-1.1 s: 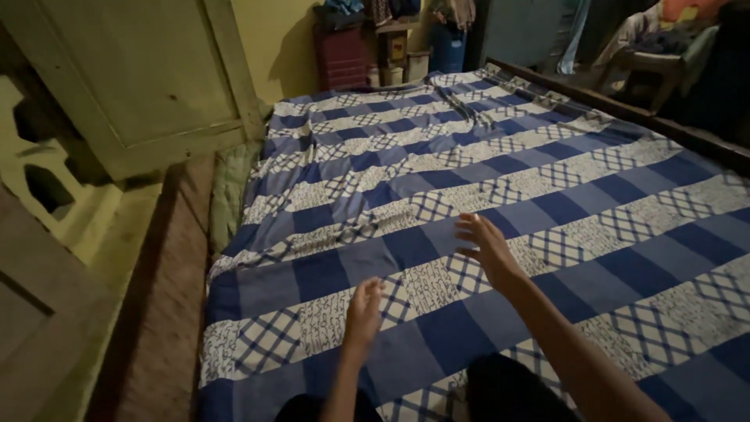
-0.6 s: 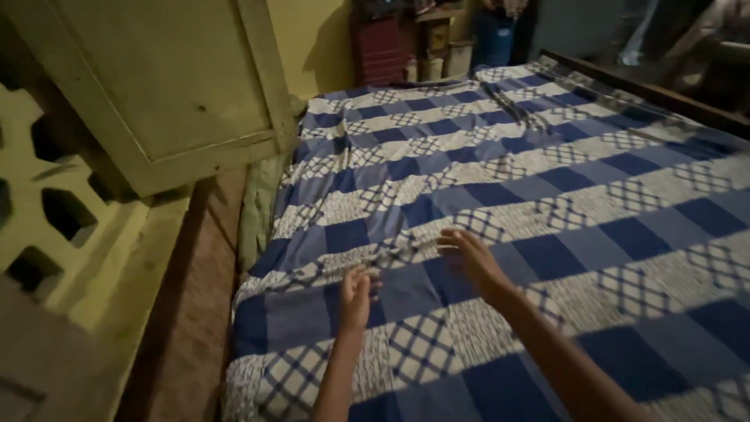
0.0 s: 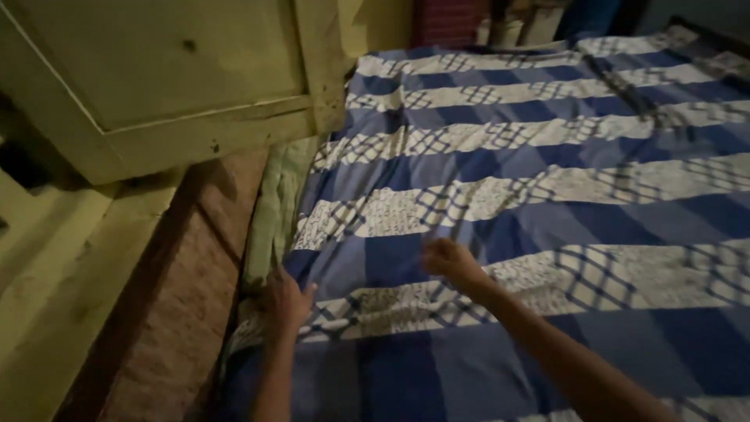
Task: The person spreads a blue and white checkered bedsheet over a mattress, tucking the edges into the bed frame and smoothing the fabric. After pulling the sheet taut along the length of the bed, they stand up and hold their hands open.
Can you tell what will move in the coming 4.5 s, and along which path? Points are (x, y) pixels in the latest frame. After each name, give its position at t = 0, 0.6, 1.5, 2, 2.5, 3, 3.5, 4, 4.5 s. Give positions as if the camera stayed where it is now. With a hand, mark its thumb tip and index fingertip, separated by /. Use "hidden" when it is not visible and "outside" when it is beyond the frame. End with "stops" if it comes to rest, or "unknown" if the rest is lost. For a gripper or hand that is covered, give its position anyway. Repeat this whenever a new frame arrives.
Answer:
blue and white checkered bedsheet: (539, 234) (481, 226) (436, 213) (426, 208) (409, 204) (409, 207) (409, 206) (409, 213) (448, 220)
left hand: (310, 281)/(282, 265) (267, 255)/(260, 248) (282, 289)/(283, 283) (290, 289)/(269, 279) (269, 290)/(260, 275) (274, 296)/(249, 273) (275, 287)/(236, 278) (275, 284)/(252, 272) (277, 293)/(249, 276)
right hand: (426, 256)/(423, 249) (374, 250)/(374, 237) (298, 216)/(304, 223) (280, 213)/(286, 224) (264, 226)/(251, 206) (278, 225)/(256, 218) (259, 249)/(253, 244) (255, 265)/(248, 238) (294, 319)/(305, 269)

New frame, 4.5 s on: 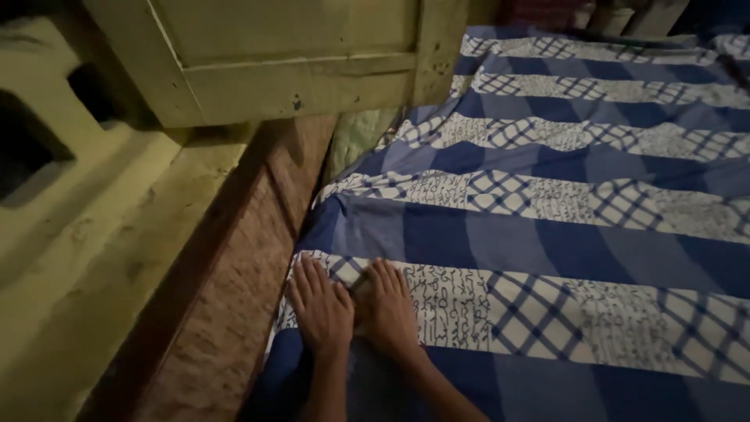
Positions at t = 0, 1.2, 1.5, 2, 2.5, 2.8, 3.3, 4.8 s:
blue and white checkered bedsheet: (551, 240) (729, 292) stops
left hand: (336, 282)/(311, 258) outside unknown
right hand: (351, 315)/(370, 263) outside unknown

